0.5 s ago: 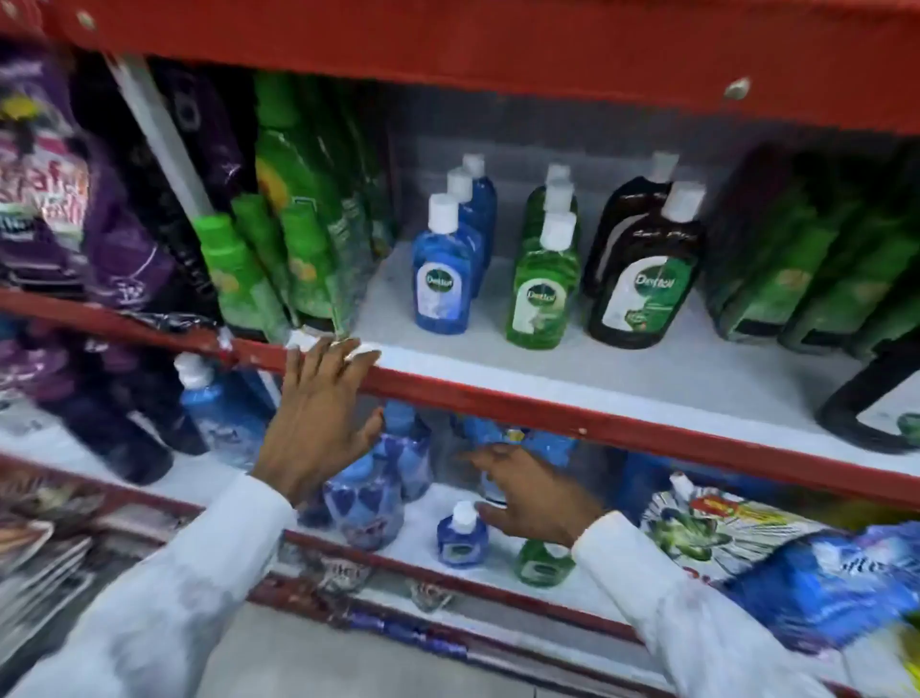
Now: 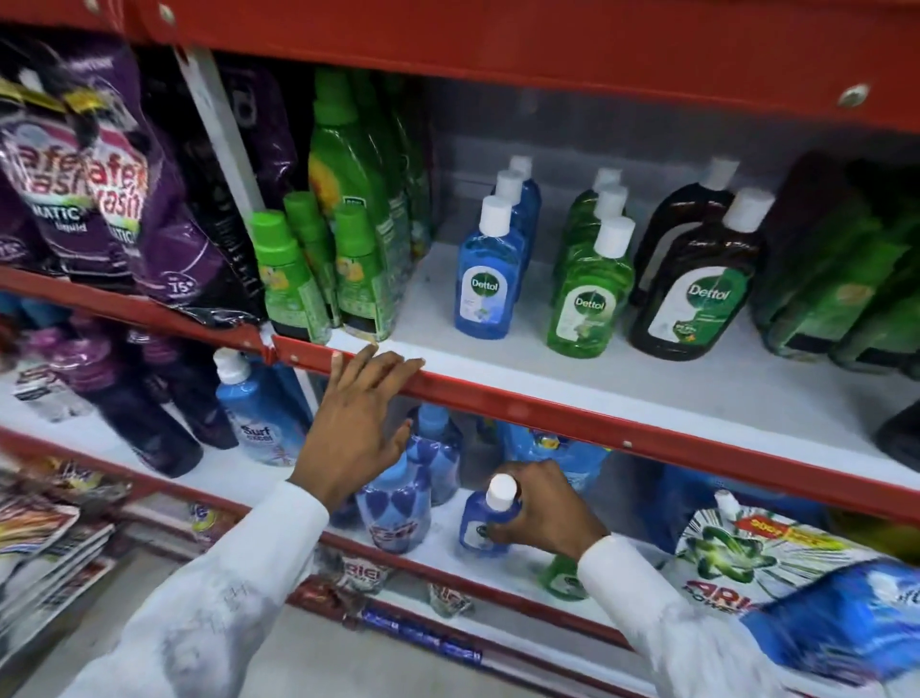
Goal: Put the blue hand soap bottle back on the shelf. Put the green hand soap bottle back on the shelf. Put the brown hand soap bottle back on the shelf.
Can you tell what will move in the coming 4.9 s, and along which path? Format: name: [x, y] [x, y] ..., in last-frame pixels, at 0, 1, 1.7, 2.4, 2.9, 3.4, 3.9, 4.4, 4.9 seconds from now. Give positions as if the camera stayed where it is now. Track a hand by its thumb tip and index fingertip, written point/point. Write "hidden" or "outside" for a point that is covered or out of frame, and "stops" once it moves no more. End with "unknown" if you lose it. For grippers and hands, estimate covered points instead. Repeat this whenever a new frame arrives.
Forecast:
blue Dettol bottle: [489, 520] [464, 345] stops
green Dettol bottle: [565, 577] [565, 577] [580, 603] [659, 397] [594, 373] stops
large brown Dettol bottle: [903, 435] [903, 435] [903, 435] [903, 435] [903, 435] outside outside [738, 378] [720, 382]
left hand: [406, 426]/[418, 360] [412, 462]/[410, 387] [534, 476]/[535, 421] [500, 470]/[537, 422] [526, 480]/[539, 420] [625, 514]/[640, 452] [597, 502]/[620, 437] [596, 497]/[624, 438] [673, 437]/[663, 402]
right hand: [489, 534]/[497, 502] [463, 352]/[477, 296] [581, 624]/[578, 580] [672, 393]/[678, 350] [595, 362]/[609, 315] [874, 427]/outside [859, 411]/outside [656, 379]/[766, 372] [708, 438]/[726, 407]

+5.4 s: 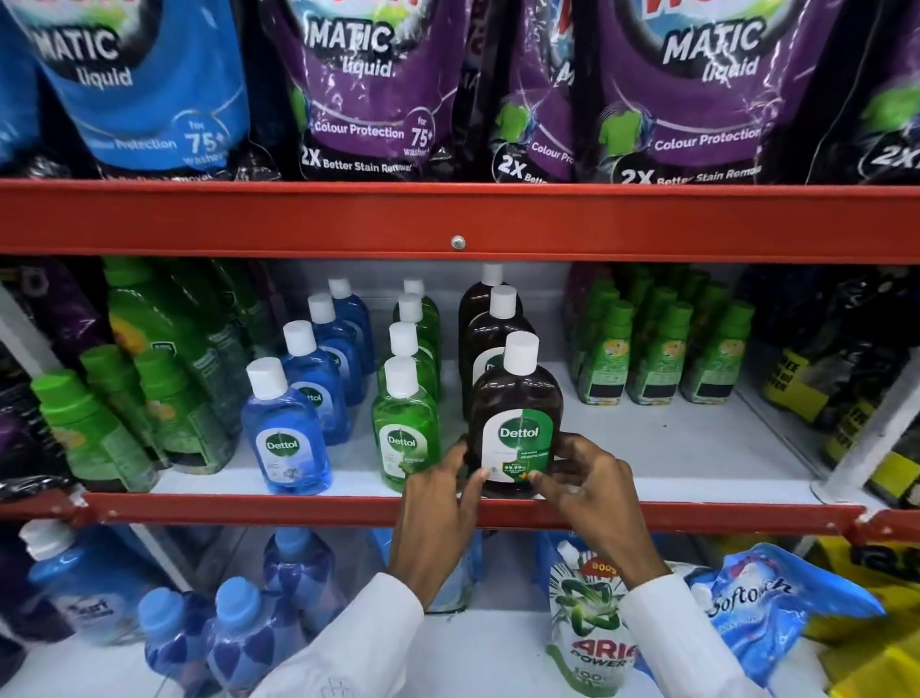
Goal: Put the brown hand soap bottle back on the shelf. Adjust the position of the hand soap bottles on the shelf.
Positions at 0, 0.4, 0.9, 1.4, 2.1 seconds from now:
left hand: [486, 463]/[479, 437] [379, 459]/[365, 438] [394, 469]/[382, 431] [371, 467]/[362, 431] [276, 470]/[265, 431]
right hand: [531, 477]/[543, 444] [472, 482]/[476, 453] [437, 464]/[434, 434] [434, 469]/[445, 436] [309, 462]/[322, 441]

